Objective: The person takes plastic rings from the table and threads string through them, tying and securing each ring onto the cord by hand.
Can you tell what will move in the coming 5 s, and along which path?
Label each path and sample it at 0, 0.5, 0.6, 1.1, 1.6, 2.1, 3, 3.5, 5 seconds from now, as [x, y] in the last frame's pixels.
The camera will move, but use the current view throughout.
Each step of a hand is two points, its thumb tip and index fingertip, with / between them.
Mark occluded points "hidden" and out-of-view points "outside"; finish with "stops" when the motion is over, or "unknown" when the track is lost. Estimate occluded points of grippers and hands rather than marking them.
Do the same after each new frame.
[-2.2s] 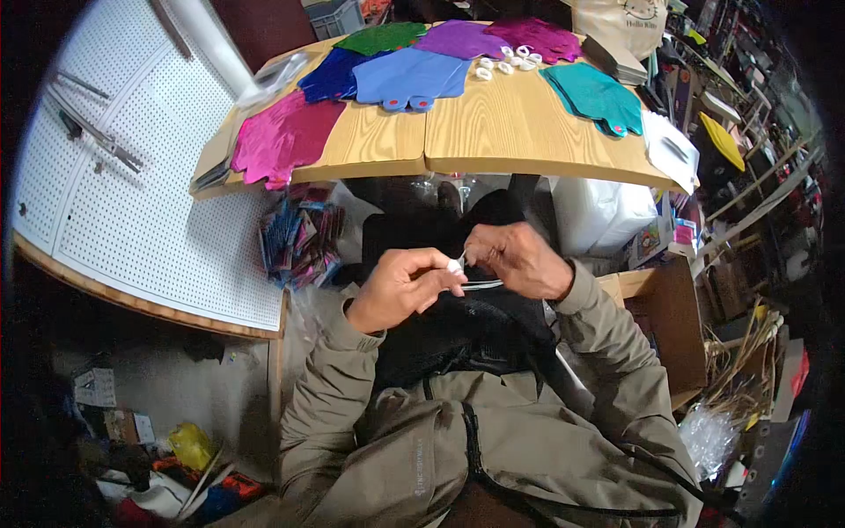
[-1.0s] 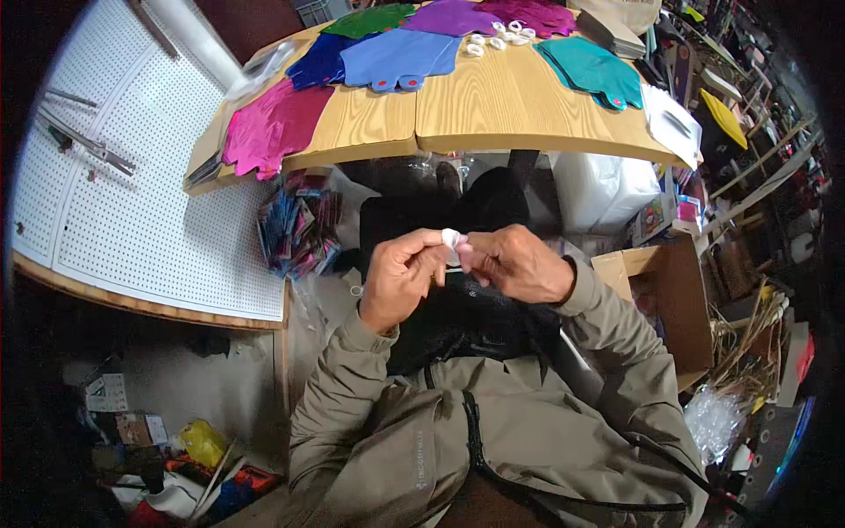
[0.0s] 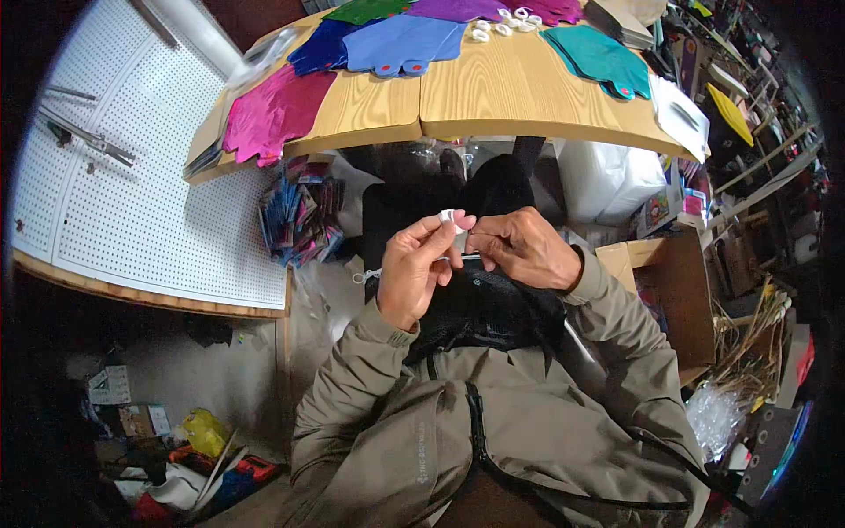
white string coil: [448, 218] [475, 244] [475, 242] [471, 233] [494, 132] [527, 35] hidden hidden hidden
bundle of white strings: [469, 257] [469, 257] [469, 257] [469, 257] [469, 257] [469, 257] [437, 269] [417, 252] [481, 243]
left hand: [452, 224]/[466, 219] [473, 248]/[476, 245] [475, 252]/[480, 256] [473, 237]/[477, 245] [468, 141]/[469, 137] [443, 193]/[445, 189] [377, 272]/[372, 270] [373, 252]/[370, 241] [449, 248]/[447, 241]
right hand: [484, 246]/[478, 251] [492, 231]/[492, 236] [496, 224]/[495, 230] [484, 234]/[477, 219] [499, 118]/[502, 123] [530, 29]/[531, 35] [492, 255]/[488, 246] [477, 251]/[475, 242] [522, 249]/[521, 240]

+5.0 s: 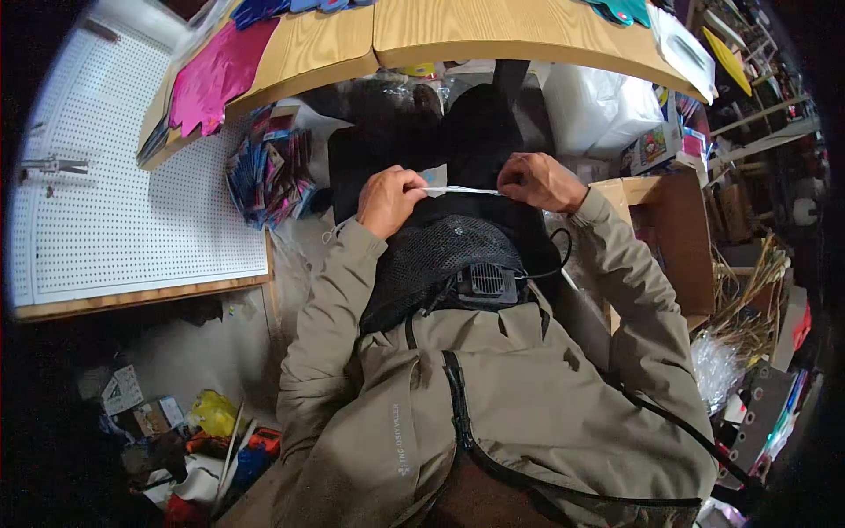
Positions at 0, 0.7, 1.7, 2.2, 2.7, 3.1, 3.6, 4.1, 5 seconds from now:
white string, coiled length: hidden hidden [478, 188] [484, 176] [482, 139] [411, 145] [401, 131] [444, 151] [436, 129]
bundle of white strings: [456, 190] [459, 194] [452, 198] [498, 195] stops
left hand: [423, 193]/[421, 185] [415, 195]/[412, 190] [417, 203]/[414, 196] [471, 165]/[466, 151] [444, 129]/[456, 130] [290, 135]/[298, 122] [335, 138]/[355, 132] [388, 196]/[401, 202] [406, 47]/[428, 63]
right hand: [509, 190]/[507, 179] [504, 185]/[503, 179] [512, 184]/[509, 176] [510, 169]/[509, 170] [518, 167]/[512, 166] [525, 171]/[519, 165] [433, 157]/[426, 141] [523, 148]/[509, 156] [424, 86]/[406, 63]

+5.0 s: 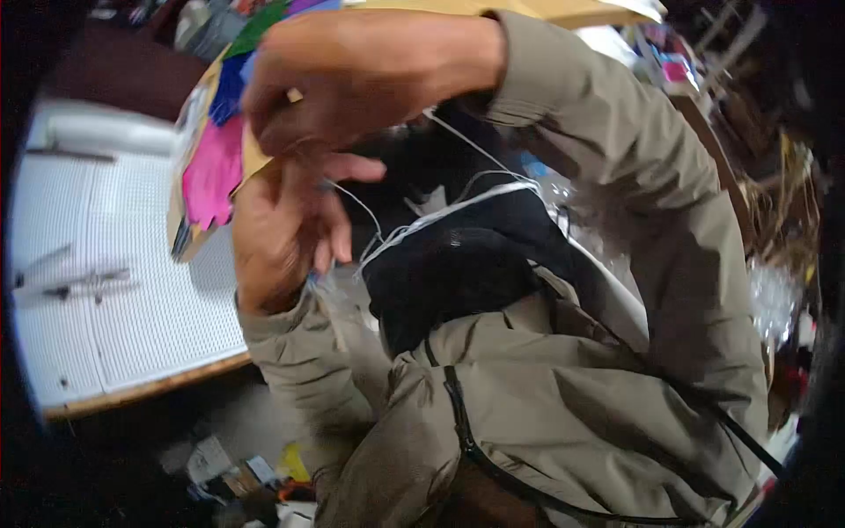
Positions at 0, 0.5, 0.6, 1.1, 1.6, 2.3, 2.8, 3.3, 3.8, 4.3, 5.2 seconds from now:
white string, coiled length: [346, 193] [272, 173] [271, 178] [352, 214] [325, 198] [294, 229] [309, 226] [333, 257] [294, 380] [358, 438] outside
left hand: [287, 155]/[331, 138] [239, 168]/[261, 141] [247, 175]/[267, 152] [350, 240]/[369, 243] [306, 230]/[325, 227] [275, 274]/[298, 253] [276, 231]/[297, 221] [318, 255]/[333, 261] [274, 393]/[300, 403] [350, 457]/[367, 452] outside
right hand: [313, 173]/[309, 152] [293, 149]/[291, 202] [299, 178]/[310, 213] [343, 174]/[359, 174] [353, 173]/[364, 175] [323, 200]/[347, 201] [346, 248]/[365, 255] [335, 223]/[355, 227] [357, 224]/[354, 222] [355, 284]/[351, 273] [337, 259]/[338, 256]

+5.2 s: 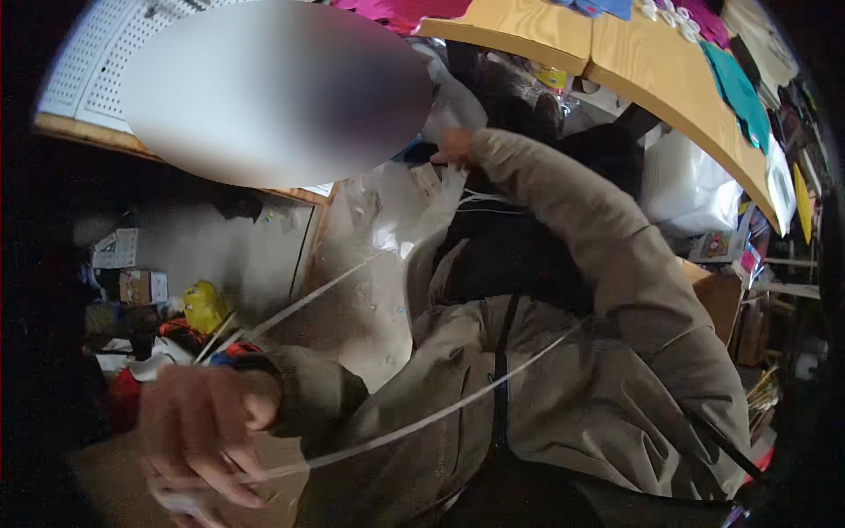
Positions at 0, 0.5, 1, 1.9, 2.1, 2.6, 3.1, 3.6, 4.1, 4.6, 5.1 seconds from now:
white string, coiled length: [185, 502] [388, 318] [550, 156] hidden hidden hidden hidden hidden [642, 211] [633, 165] [622, 227]
left hand: [172, 496]/[198, 520] [502, 27]/[541, 34] [536, 145]/[559, 169] [560, 174]/[569, 200] [603, 141]/[569, 139] [686, 141]/[691, 152] [668, 163]/[650, 163] [625, 143]/[637, 136] [643, 236]/[651, 244] [624, 190]/[640, 178] [611, 229]/[619, 228]
right hand: [436, 158]/[434, 156] [527, 86]/[465, 129] [560, 176]/[560, 183] [606, 171]/[596, 184] [642, 202]/[631, 207] [686, 224]/[674, 220] [698, 221]/[685, 216] [658, 236]/[657, 234] [673, 218]/[678, 212] [656, 232]/[657, 228] [661, 211]/[657, 212]

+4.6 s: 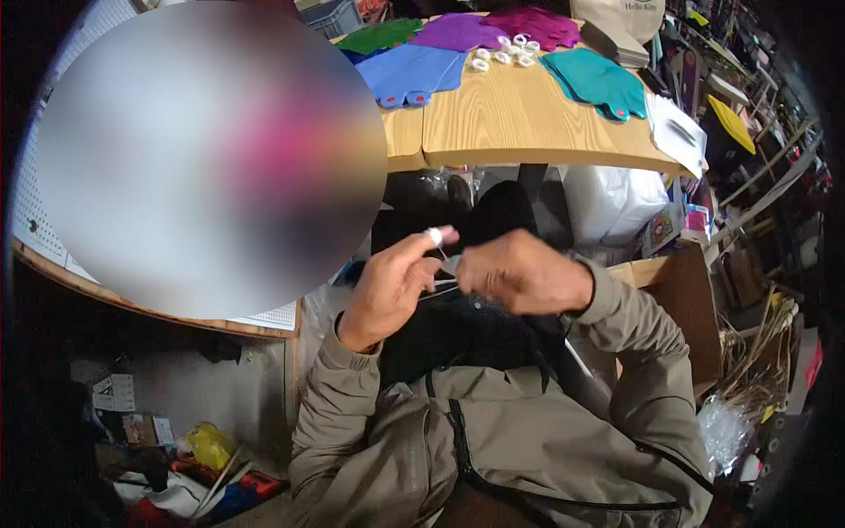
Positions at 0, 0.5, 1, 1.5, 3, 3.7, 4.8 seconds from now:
white string, coiled length: [434, 238] [461, 288] [454, 276] [467, 301] [460, 234] [496, 66] hidden
left hand: [435, 261]/[454, 242] [453, 293]/[467, 288] [446, 272]/[464, 277] [465, 307]/[477, 314] [436, 221]/[437, 211] [397, 245]/[396, 241] [385, 298]/[382, 297]
right hand: [482, 280]/[478, 277] [491, 257]/[488, 260] [466, 267]/[457, 264] [475, 310]/[473, 291] [475, 233]/[474, 229] [514, 73]/[510, 68] [482, 288]/[473, 272]

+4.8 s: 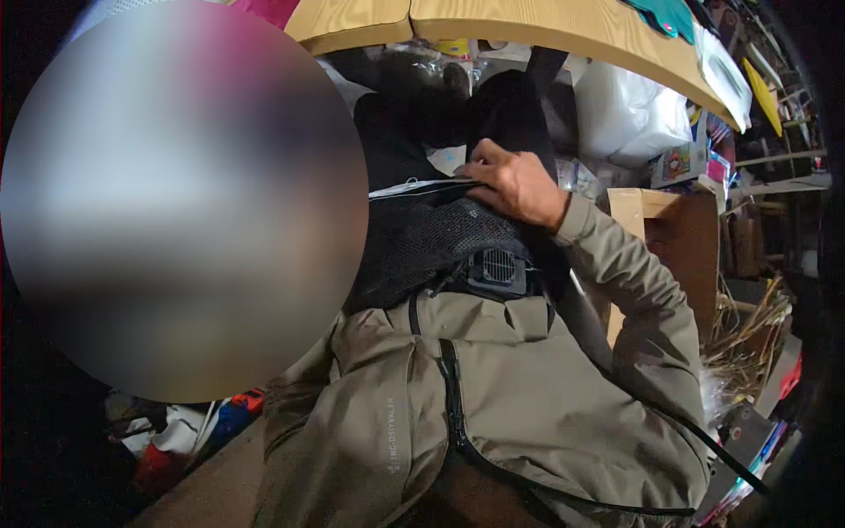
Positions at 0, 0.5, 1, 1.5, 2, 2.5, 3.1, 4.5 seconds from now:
white string strand: hidden hidden [417, 174] [483, 128] [500, 36] [430, 53] [439, 111] [413, 129]
bundle of white strings: [422, 186] [407, 187] [462, 180] stops
left hand: [360, 197]/[357, 196] [360, 198]/[356, 197] [382, 160]/[380, 142] [406, 130]/[409, 136] [432, 125]/[430, 130] [358, 42]/[383, 20] [424, 119]/[440, 115] [395, 104]/[421, 102]
right hand: [478, 192]/[469, 171] [456, 188]/[452, 180] [452, 168]/[450, 167] [552, 139]/[551, 148] outside [450, 59]/[434, 76] [452, 87]/[424, 71] [463, 173]/[451, 171]

